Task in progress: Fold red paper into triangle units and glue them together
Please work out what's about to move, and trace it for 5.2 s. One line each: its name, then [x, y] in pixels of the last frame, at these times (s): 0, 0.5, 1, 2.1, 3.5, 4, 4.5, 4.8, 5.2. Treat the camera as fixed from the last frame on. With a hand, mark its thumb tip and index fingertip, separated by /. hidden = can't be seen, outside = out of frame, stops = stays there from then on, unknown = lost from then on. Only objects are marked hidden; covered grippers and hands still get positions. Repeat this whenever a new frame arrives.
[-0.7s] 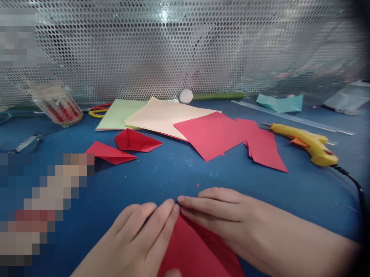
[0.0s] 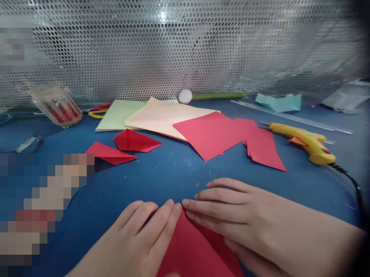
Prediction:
red paper sheet with folded edges: [193, 250] [193, 251] [196, 253] [192, 253] [203, 256] [209, 237] [208, 201] [203, 208] [182, 202]
left hand: [184, 257]/[178, 213] [176, 249]/[183, 213] [177, 251]/[181, 213] [162, 236]/[180, 216] [180, 249]/[184, 207] [158, 249]/[173, 226] [183, 271]/[178, 227] [188, 269]/[184, 246] [182, 267]/[187, 237]
right hand: [223, 237]/[178, 220] [232, 236]/[194, 236] [235, 233]/[231, 244] outside/[203, 273] unknown

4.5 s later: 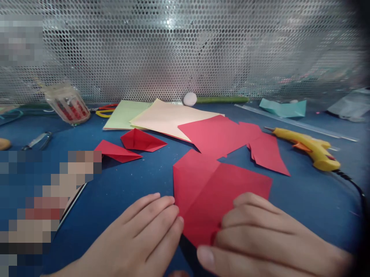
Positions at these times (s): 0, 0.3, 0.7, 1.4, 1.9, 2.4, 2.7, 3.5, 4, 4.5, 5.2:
red paper sheet with folded edges: [213, 200] [208, 207] [186, 201] [178, 202] [178, 200] [175, 198] [173, 196] [175, 196] [175, 196] stops
left hand: [189, 264]/[182, 224] [193, 262]/[189, 242] [185, 264]/[190, 235] [174, 267]/[187, 253] [181, 264]/[192, 263] [182, 266]/[200, 262] [186, 258]/[203, 256] outside/[203, 266] outside/[203, 271] outside outside
right hand: [224, 266]/[193, 254] [232, 272]/[208, 257] [222, 224]/[222, 239] [225, 228]/[207, 236] [224, 228]/[211, 236] [205, 226]/[216, 225] [205, 219]/[221, 223] [207, 210]/[219, 224] [209, 206]/[221, 218] [211, 205]/[223, 219] [220, 201]/[219, 210]

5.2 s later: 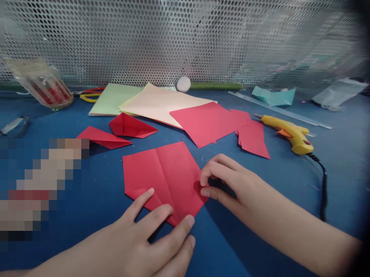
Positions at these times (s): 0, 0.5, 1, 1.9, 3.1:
red paper sheet with folded edges: [165, 182] [164, 182] [165, 180] [163, 182] [173, 190]
right hand: [205, 182]/[204, 190] [216, 195]/[193, 221] [230, 183]/[228, 201] [204, 206]/[189, 194] [191, 216]/[194, 200]

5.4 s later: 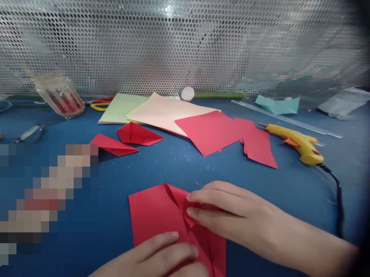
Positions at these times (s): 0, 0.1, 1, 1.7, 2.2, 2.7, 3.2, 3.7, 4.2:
red paper sheet with folded edges: [176, 227] [176, 227] [181, 232] [177, 224] [178, 227] [179, 226] [182, 228] [184, 227] [183, 222]
right hand: [200, 215]/[184, 219] [200, 217]/[184, 222] [199, 227]/[180, 218] [194, 214]/[178, 205] [196, 206]/[175, 195] [204, 203]/[171, 193] [201, 209]/[172, 205] [202, 199]/[179, 201] [218, 199]/[214, 215]

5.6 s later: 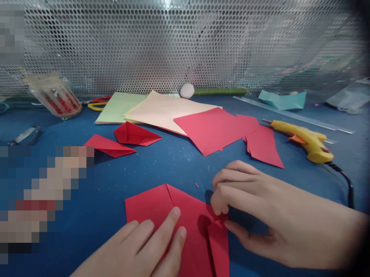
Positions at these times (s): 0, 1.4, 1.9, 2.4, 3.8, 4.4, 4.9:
red paper sheet with folded edges: [184, 229] [181, 230] [181, 228] [180, 235] [185, 239] stops
left hand: [159, 249]/[181, 234] [181, 274]/[202, 263] unknown
right hand: [228, 214]/[223, 224] [210, 206]/[180, 197] [207, 203]/[179, 203] [208, 222]/[181, 217] [205, 220]/[181, 213] [204, 217]/[181, 212] [207, 216]/[182, 212]

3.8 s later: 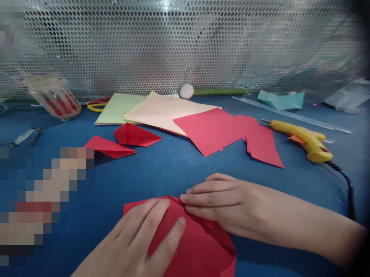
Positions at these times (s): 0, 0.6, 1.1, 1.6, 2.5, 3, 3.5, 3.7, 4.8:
red paper sheet with folded edges: [186, 240] [188, 240] [187, 241] [186, 242] [185, 241] [186, 240] [184, 244] [183, 247] [186, 251]
left hand: [157, 236]/[178, 221] [161, 241]/[180, 227] [165, 251]/[178, 212] [165, 251]/[180, 204] [162, 251]/[178, 205] [154, 245]/[178, 205] [155, 238]/[173, 206] [148, 232]/[177, 213] [177, 265]/[168, 242]
right hand: [207, 221]/[182, 214] [206, 218]/[182, 213] [208, 217]/[183, 213] [209, 221]/[183, 214] [234, 218]/[201, 235] [222, 211]/[213, 225] [208, 221]/[188, 223] [197, 270]/[187, 240] unknown

